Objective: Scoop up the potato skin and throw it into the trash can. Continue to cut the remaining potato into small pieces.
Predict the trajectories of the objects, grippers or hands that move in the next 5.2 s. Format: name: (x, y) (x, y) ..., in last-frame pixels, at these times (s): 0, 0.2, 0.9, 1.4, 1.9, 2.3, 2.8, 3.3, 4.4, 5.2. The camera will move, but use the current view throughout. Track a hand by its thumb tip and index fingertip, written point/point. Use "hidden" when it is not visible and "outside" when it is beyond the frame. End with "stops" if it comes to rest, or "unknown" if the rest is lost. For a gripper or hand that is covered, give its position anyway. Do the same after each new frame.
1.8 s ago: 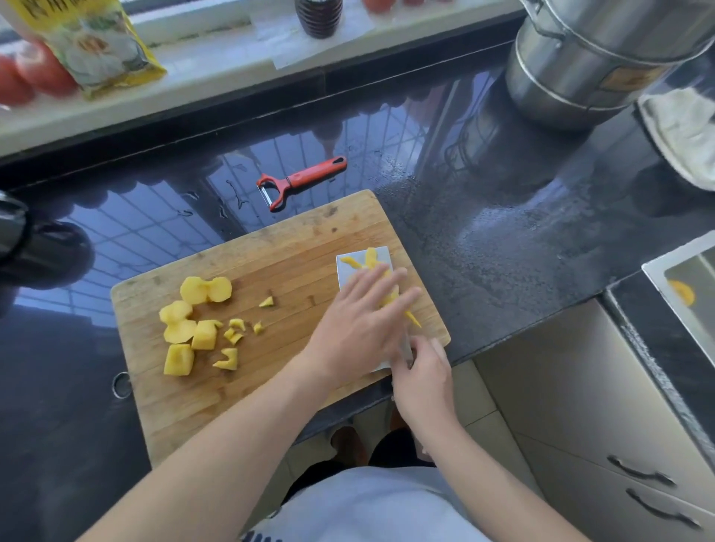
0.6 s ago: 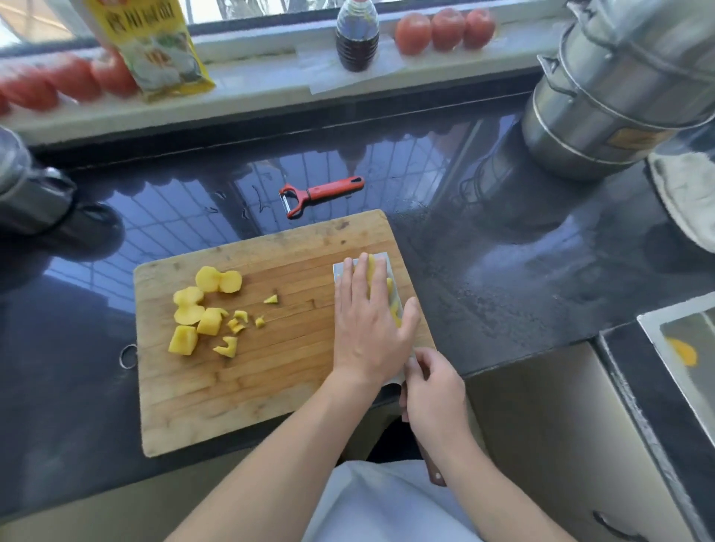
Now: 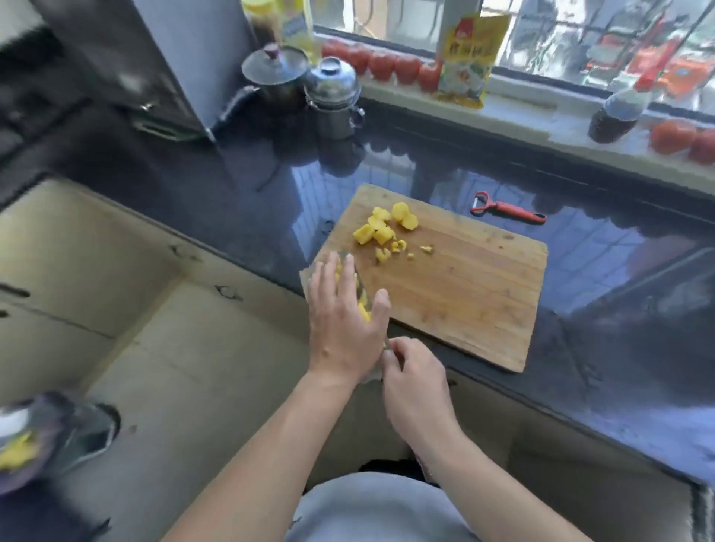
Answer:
steel cleaver with wooden handle: (344, 315) (195, 350) outside outside outside outside outside outside (19, 389) (12, 372)
pile of potato peels: (357, 302) (214, 332) outside outside outside stops
left hand: (379, 286)/(348, 255) (218, 317)/(193, 289) outside outside outside outside outside outside outside (12, 402)/(28, 396)
right hand: (390, 348)/(381, 365) (255, 379)/(249, 403) outside outside (7, 403)/(5, 411) outside outside (23, 413)/(1, 420) (64, 387)/(43, 387) (37, 401)/(24, 418)

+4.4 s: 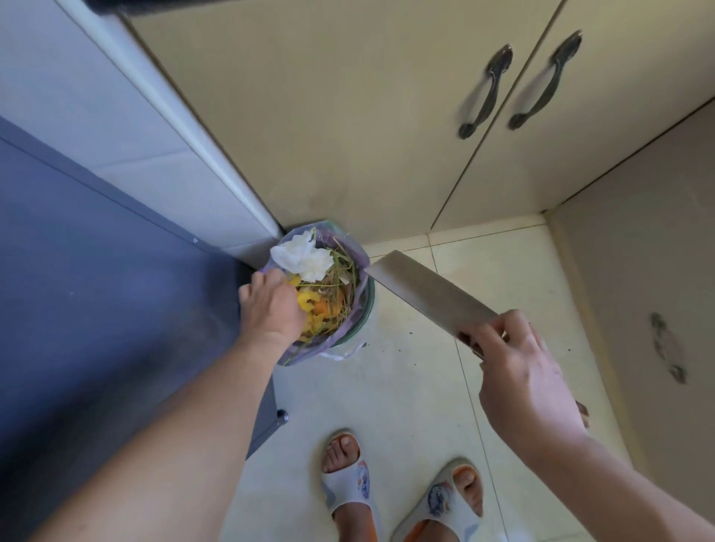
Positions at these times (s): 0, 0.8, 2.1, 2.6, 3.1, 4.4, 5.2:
steel cleaver with wooden handle: (430, 295) outside hidden hidden hidden hidden hidden
left hand: (293, 307)/(290, 301) outside unknown

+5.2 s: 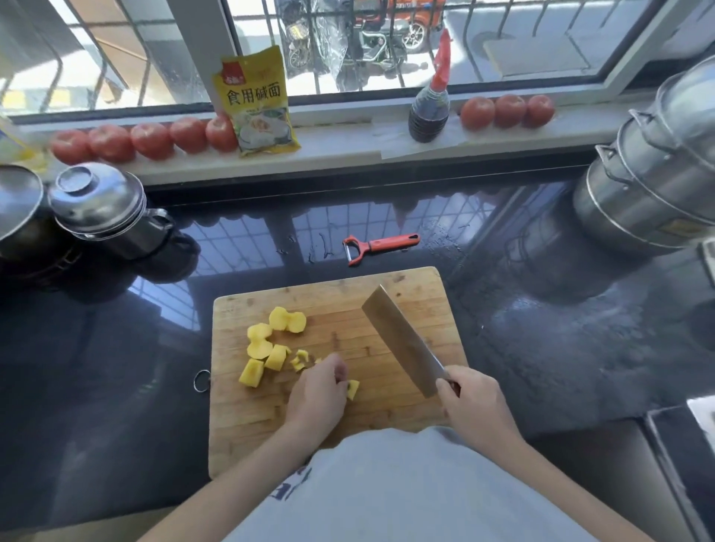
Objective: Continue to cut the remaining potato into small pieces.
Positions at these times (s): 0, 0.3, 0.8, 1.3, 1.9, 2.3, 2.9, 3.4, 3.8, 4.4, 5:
steel cleaver with wooden handle: (403, 340) (409, 348) (406, 357) (399, 360) (371, 386) (369, 389) (366, 382) (375, 385) (381, 371) (381, 375) (415, 329)
small notched potato piece: (352, 389) (351, 390) (361, 391) (366, 380) stops
left hand: (342, 377)/(344, 373) (345, 394)/(359, 368) (344, 375)/(342, 368) (355, 373)/(359, 373) (354, 377)/(361, 386) (353, 384)/(361, 392) (356, 380)/(360, 385) (356, 377)/(360, 381) (369, 371)/(360, 375) (317, 386)/(324, 379) (295, 370)/(293, 354)
right hand: (447, 381)/(454, 402) (450, 393)/(459, 414) (452, 403)/(467, 420) (447, 399)/(458, 418) (448, 417)/(437, 435) (440, 415)/(432, 430) (431, 439)/(429, 431) (443, 428)/(437, 437) (423, 405)/(422, 406) (431, 410)/(438, 422) (452, 362)/(453, 376)

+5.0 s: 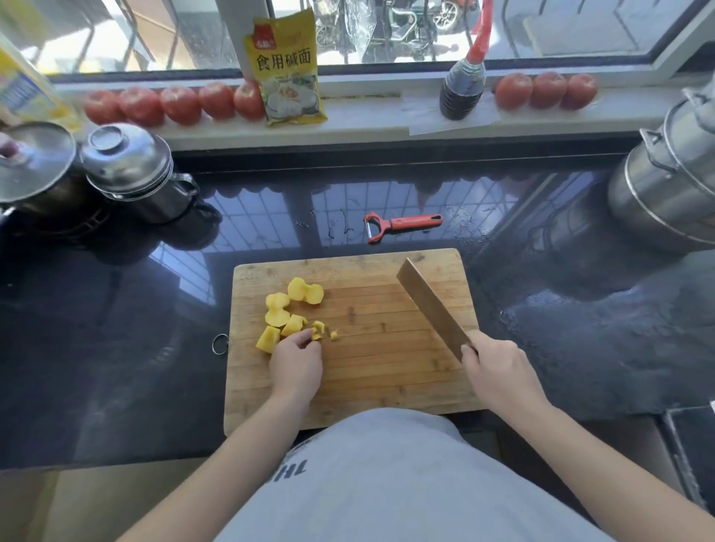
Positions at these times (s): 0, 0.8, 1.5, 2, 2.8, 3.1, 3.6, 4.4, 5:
steel cleaver with wooden handle: (433, 307) (364, 346) (411, 321) (412, 322) (430, 324) (437, 314) (421, 315) (403, 341) (386, 363)
peeled potato chunk with a small spur: (293, 325) (293, 325) (316, 343) (334, 357) (338, 359) (364, 349) (364, 349) (374, 358) (377, 359)
two-lobed peeled potato piece: (305, 292) (305, 292) (305, 292) (305, 292) (305, 292) (305, 288) (293, 286) (275, 284) (275, 284)
two-lobed peeled potato piece: (277, 310) (277, 310) (277, 310) (277, 310) (277, 310) (273, 303) (267, 305) (258, 310) (258, 310)
left hand: (311, 340)/(310, 325) (258, 337)/(278, 328) (296, 325)/(303, 318) (335, 365)/(344, 331) (339, 364)/(334, 344) (321, 322)/(328, 299) (305, 297)/(303, 281) (370, 364)/(359, 362) (372, 355)/(369, 353)
right hand: (469, 342)/(470, 356) (403, 379)/(408, 394) (443, 363)/(449, 384) (443, 363)/(448, 383) (462, 360)/(463, 374) (471, 359)/(473, 376) (457, 362)/(465, 381) (443, 383)/(450, 400) (450, 406)/(439, 410)

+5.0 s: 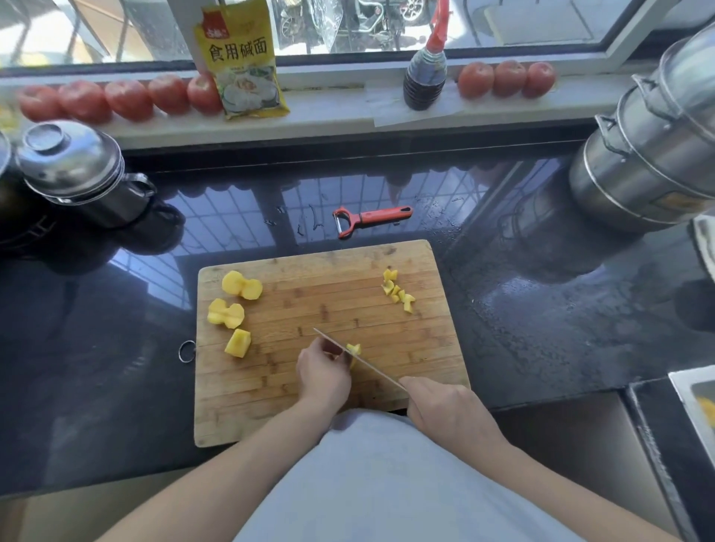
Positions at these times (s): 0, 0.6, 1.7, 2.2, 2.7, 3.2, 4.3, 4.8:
steel cleaver with wooden handle: (360, 359) (375, 323) (350, 356) (388, 339) (396, 336) (361, 355) (365, 326) (354, 366)
left hand: (347, 352)/(343, 350) (351, 347)/(339, 355) (350, 351)/(345, 355) (331, 297)/(349, 294) (347, 271)/(369, 263) (334, 351)/(334, 356) (341, 352)/(338, 358) (337, 364)/(343, 363)
right hand: (424, 397)/(414, 402) (422, 366)/(418, 373) (393, 389)/(401, 388) (460, 348)/(437, 332) (470, 364)/(447, 342) (419, 400)/(411, 395) (397, 363)/(398, 370) (426, 394)/(420, 402)

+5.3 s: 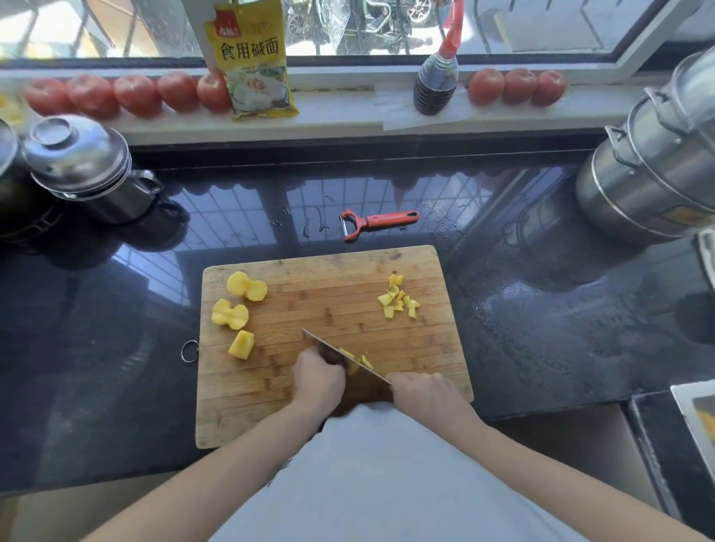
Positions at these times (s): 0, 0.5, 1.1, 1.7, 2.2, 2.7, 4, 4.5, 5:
steel cleaver with wooden handle: (347, 359) (368, 362) (373, 374) (366, 368) (361, 378) (343, 356) (363, 372) (360, 379) (351, 373)
right hand: (392, 387)/(397, 388) (423, 404)/(426, 412) (438, 423)/(438, 423) (427, 410)/(429, 412) (440, 435)/(430, 425) (390, 379)/(391, 382) (420, 406)/(430, 414) (432, 406)/(431, 414) (409, 402)/(408, 393)

